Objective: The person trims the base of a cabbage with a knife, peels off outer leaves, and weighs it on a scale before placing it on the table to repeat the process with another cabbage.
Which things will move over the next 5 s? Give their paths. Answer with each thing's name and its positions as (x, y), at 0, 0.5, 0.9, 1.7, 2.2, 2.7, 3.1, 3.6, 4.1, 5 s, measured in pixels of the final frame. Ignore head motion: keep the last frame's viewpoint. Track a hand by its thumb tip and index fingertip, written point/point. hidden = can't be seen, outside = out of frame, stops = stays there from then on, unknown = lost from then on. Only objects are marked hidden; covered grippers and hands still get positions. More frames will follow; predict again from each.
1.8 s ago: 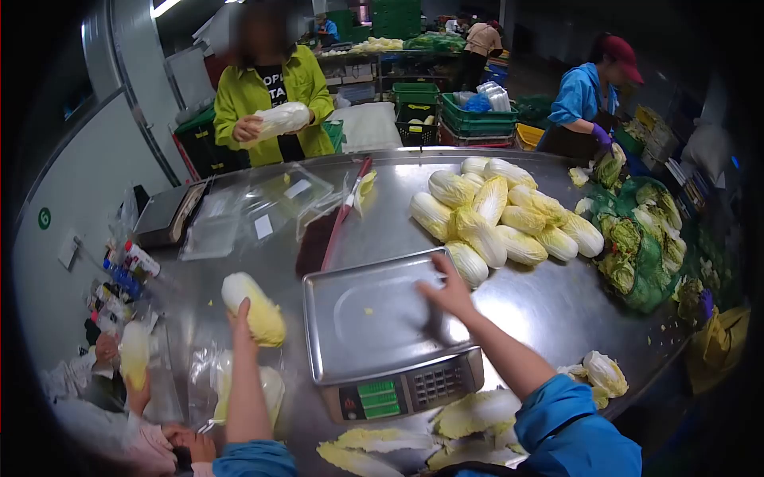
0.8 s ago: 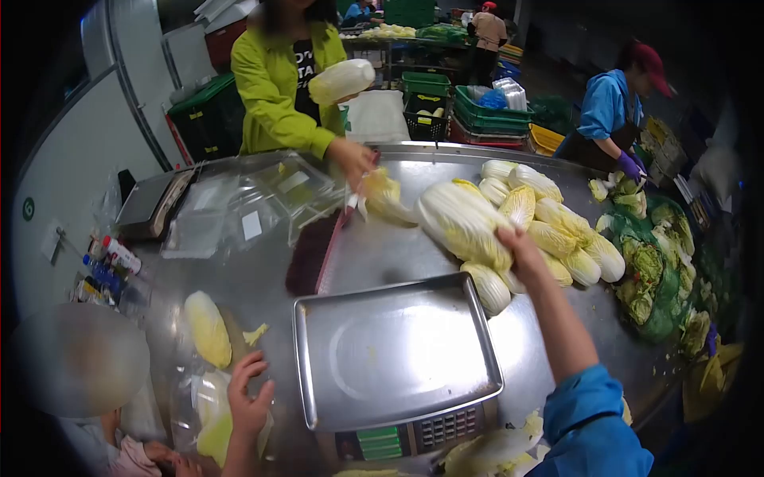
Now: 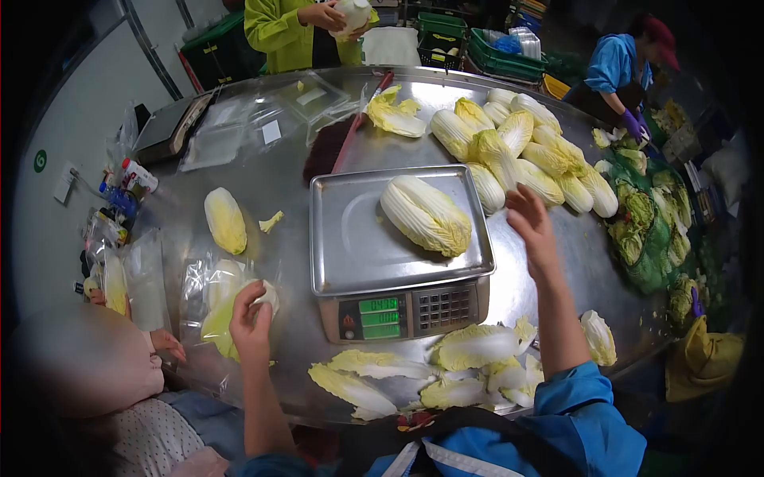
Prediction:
napa cabbage: (425, 215) (347, 189) (266, 180) (251, 158) (243, 176) stops
napa cabbage: (451, 134) (451, 134) (451, 129) (399, 129) (405, 214) (405, 214) (329, 234) (263, 230) (275, 236) (275, 236)
large napa cabbage: (495, 157) (495, 157) (495, 157) (495, 157) (495, 157) (495, 157) (495, 157) (495, 157) (498, 155) (458, 227)
left hand: (268, 305)/(262, 287) (343, 200)/(331, 189) (279, 188)/(249, 167) (270, 167)/(245, 148) (260, 227)/(240, 211) (271, 271)/(260, 258) (309, 238)/(303, 225) (276, 226)/(256, 204) (326, 224)/(309, 201) (290, 278)/(280, 263)
right hand: (505, 216)/(518, 184) (369, 233)/(387, 179) (450, 135)/(464, 120) (402, 146)/(402, 94) (450, 190)/(460, 133) (464, 248)/(471, 178) (353, 256)/(354, 235) (412, 207)/(412, 187) (492, 157)/(509, 129) (562, 274)/(579, 252)

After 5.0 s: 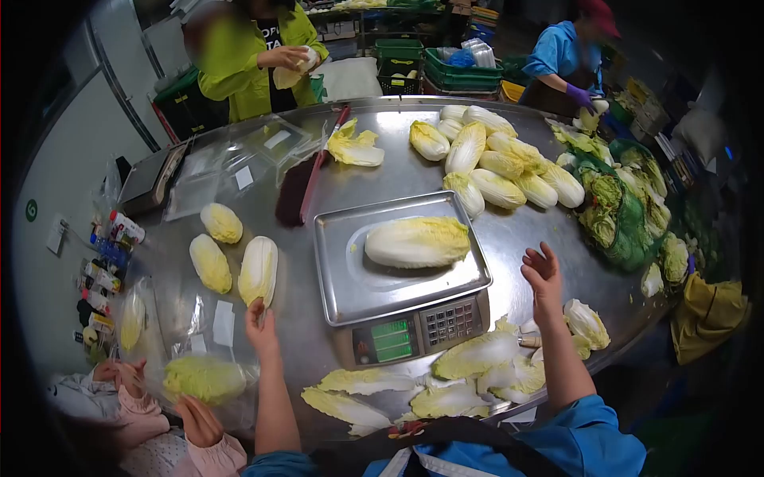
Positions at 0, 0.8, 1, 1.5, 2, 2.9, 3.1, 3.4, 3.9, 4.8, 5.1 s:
large napa cabbage: (417, 242) (417, 242) (414, 244) (476, 329) (557, 361) (555, 374) (545, 380) (534, 387) (482, 392) (258, 298) (421, 393)
large napa cabbage: (301, 61) (301, 61) (301, 61) (301, 61) (301, 61) (301, 61) (301, 61) (301, 61) (360, 250) (485, 283) (478, 292)
left hand: (272, 308)/(261, 296) (281, 301)/(273, 289) (353, 289)/(346, 277) (470, 342)/(446, 291) (532, 362)/(526, 315) (548, 386)/(530, 342) (541, 390)/(524, 348) (524, 391)/(511, 351) (484, 383)/(466, 353) (248, 294)/(252, 283) (427, 393)/(421, 352)
right hand: (522, 267)/(537, 244) (434, 224)/(434, 178) (426, 236)/(430, 211) (473, 350)/(503, 300) (560, 376)/(570, 329) (551, 376)/(567, 325) (544, 382)/(554, 332) (547, 387)/(545, 334) (407, 282)/(406, 225) (518, 286)/(492, 289) (523, 301)/(502, 298)

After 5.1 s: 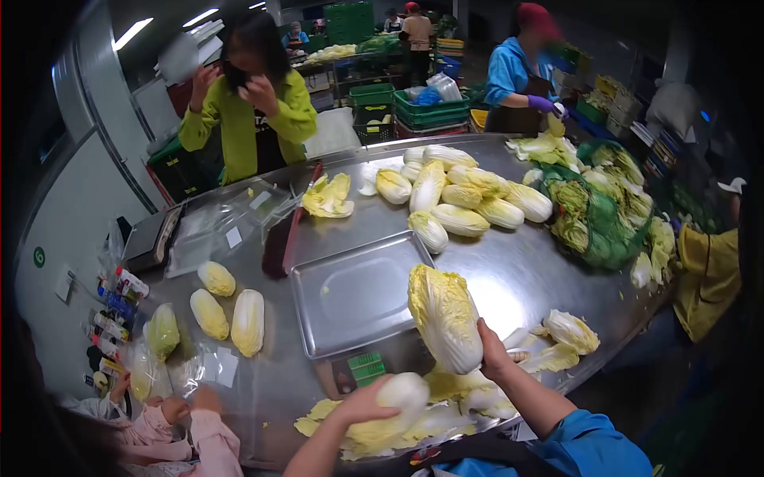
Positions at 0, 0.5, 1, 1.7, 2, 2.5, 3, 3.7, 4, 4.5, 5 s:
large napa cabbage: (389, 411) (417, 401) stops
large napa cabbage: (445, 318) (460, 350) (474, 345) (507, 338) (486, 415) (452, 443) (464, 409) (479, 431) (480, 439) (444, 417) (488, 366)
wooden-handled knife: (514, 357) (514, 357) (514, 357) (514, 357) (514, 357) (510, 355) (508, 411) (501, 436) (508, 435) (536, 354) (500, 347)
left hand: (398, 412)/(392, 377) (475, 374)/(438, 344) (468, 366)/(425, 341) (468, 384)/(429, 332) (463, 445)/(482, 388) (428, 454)/(445, 419) (450, 438)/(446, 386) (476, 459)/(462, 408) (475, 468)/(467, 422) (426, 418)/(449, 389) (482, 394)/(443, 335)
right hand: (478, 319)/(460, 320) (496, 343)/(488, 335) (509, 330)/(504, 321) (518, 382)/(512, 334) (498, 394)/(482, 396) (521, 353)/(520, 346) (525, 424)/(522, 405) (517, 440)/(523, 423) (517, 439)/(524, 424) (532, 376)/(543, 352) (499, 370)/(499, 340)

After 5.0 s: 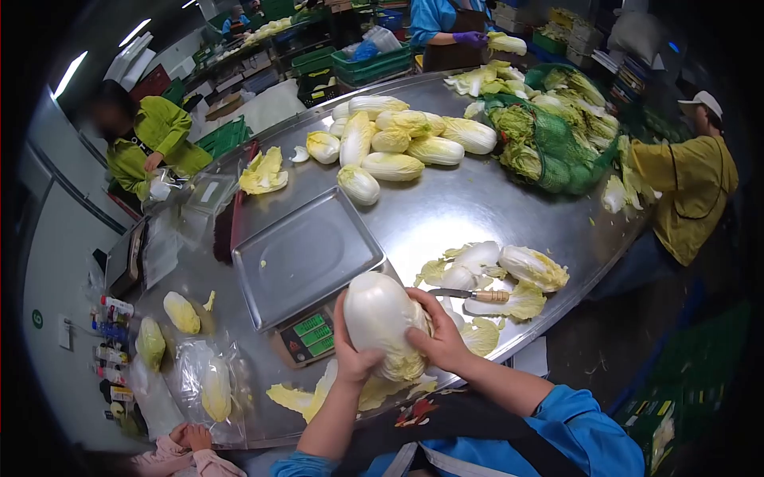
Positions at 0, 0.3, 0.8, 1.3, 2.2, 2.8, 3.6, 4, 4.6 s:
large napa cabbage: (384, 323) (371, 322) (278, 269) (274, 268) (200, 297) (210, 297) stops
napa cabbage: (393, 166) (393, 166) (393, 166) (393, 166) (393, 166) (395, 179) (298, 249) (295, 251) (185, 269)
napa cabbage: (390, 141) (390, 141) (390, 141) (390, 141) (390, 141) (390, 141) (390, 141) (390, 141) (381, 157)
left hand: (385, 355)/(349, 292) (361, 350)/(335, 291) (285, 252)/(277, 232) (218, 259)/(214, 235) (198, 299)/(192, 300) (212, 319)/(199, 311) (231, 360)/(222, 353) (274, 312)/(262, 298) (176, 264)/(179, 265)
right hand: (406, 327)/(409, 291) (409, 310)/(405, 290) (433, 298)/(433, 281) (450, 309)/(448, 302) (395, 217)/(398, 196) (399, 185)/(405, 166) (355, 211)/(354, 190) (320, 260)/(310, 223) (340, 183)/(348, 157)

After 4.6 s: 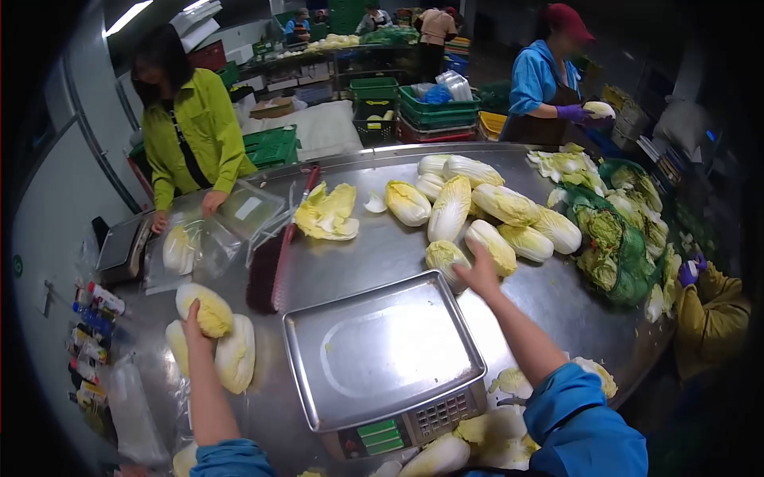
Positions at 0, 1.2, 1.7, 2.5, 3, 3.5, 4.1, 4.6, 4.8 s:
napa cabbage: (491, 247) (416, 360) (345, 392) (256, 395) stops
napa cabbage: (505, 204) (505, 204) (505, 204) (499, 199) (435, 317) (423, 343) (316, 359) (231, 286) (232, 289)
greenish napa cabbage: (526, 242) (526, 242) (526, 242) (526, 242) (526, 242) (526, 242) (526, 242) (521, 275) (521, 277)
left hand: (196, 301)/(197, 299) (251, 443)/(231, 428) (326, 422)/(312, 395) (234, 397)/(227, 388) (307, 406)/(304, 399) (249, 457)/(247, 449) (302, 371)/(300, 350) (229, 267)/(211, 277) (218, 273)/(196, 274)
right hand: (450, 272)/(463, 241) (504, 345)/(524, 294) (371, 415)/(358, 384) (508, 228)/(507, 193) (464, 316)/(457, 297) (522, 319)/(518, 289) (342, 386)/(341, 338) (500, 295)/(515, 257) (492, 287)/(506, 243)

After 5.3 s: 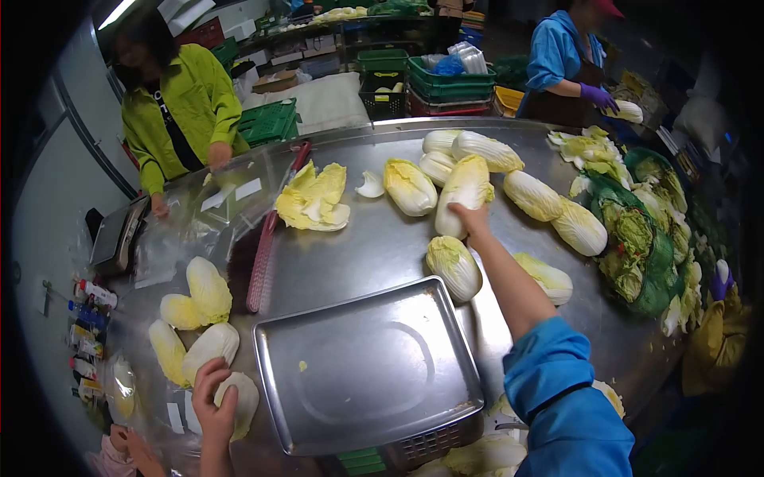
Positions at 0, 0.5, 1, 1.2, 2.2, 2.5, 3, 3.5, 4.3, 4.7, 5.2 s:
long napa cabbage: (463, 194) (354, 397) (368, 418) (367, 391) (213, 281) stops
napa cabbage: (623, 112) (623, 112) (623, 112) (623, 112) (623, 112) (526, 208) (353, 446) (372, 412) (234, 409) (226, 392) (226, 392)
left hand: (235, 391)/(229, 376) (276, 470)/(268, 453) (338, 448)/(319, 408) (366, 407)/(378, 359) (208, 274)/(185, 261) (206, 348)/(199, 328) (265, 424)/(258, 406) (301, 436)/(267, 390) (232, 417)/(219, 385) (202, 404)/(192, 393) (253, 439)/(244, 429)
right hand: (451, 204)/(477, 194) (400, 411)/(370, 351) (549, 405)/(545, 374) (518, 428)/(513, 401) (507, 287)/(540, 255) (507, 218)/(545, 215) (405, 386)/(367, 371) (563, 400)/(572, 374) (533, 408)/(537, 389) (571, 261)/(584, 233) (534, 226)/(539, 193)

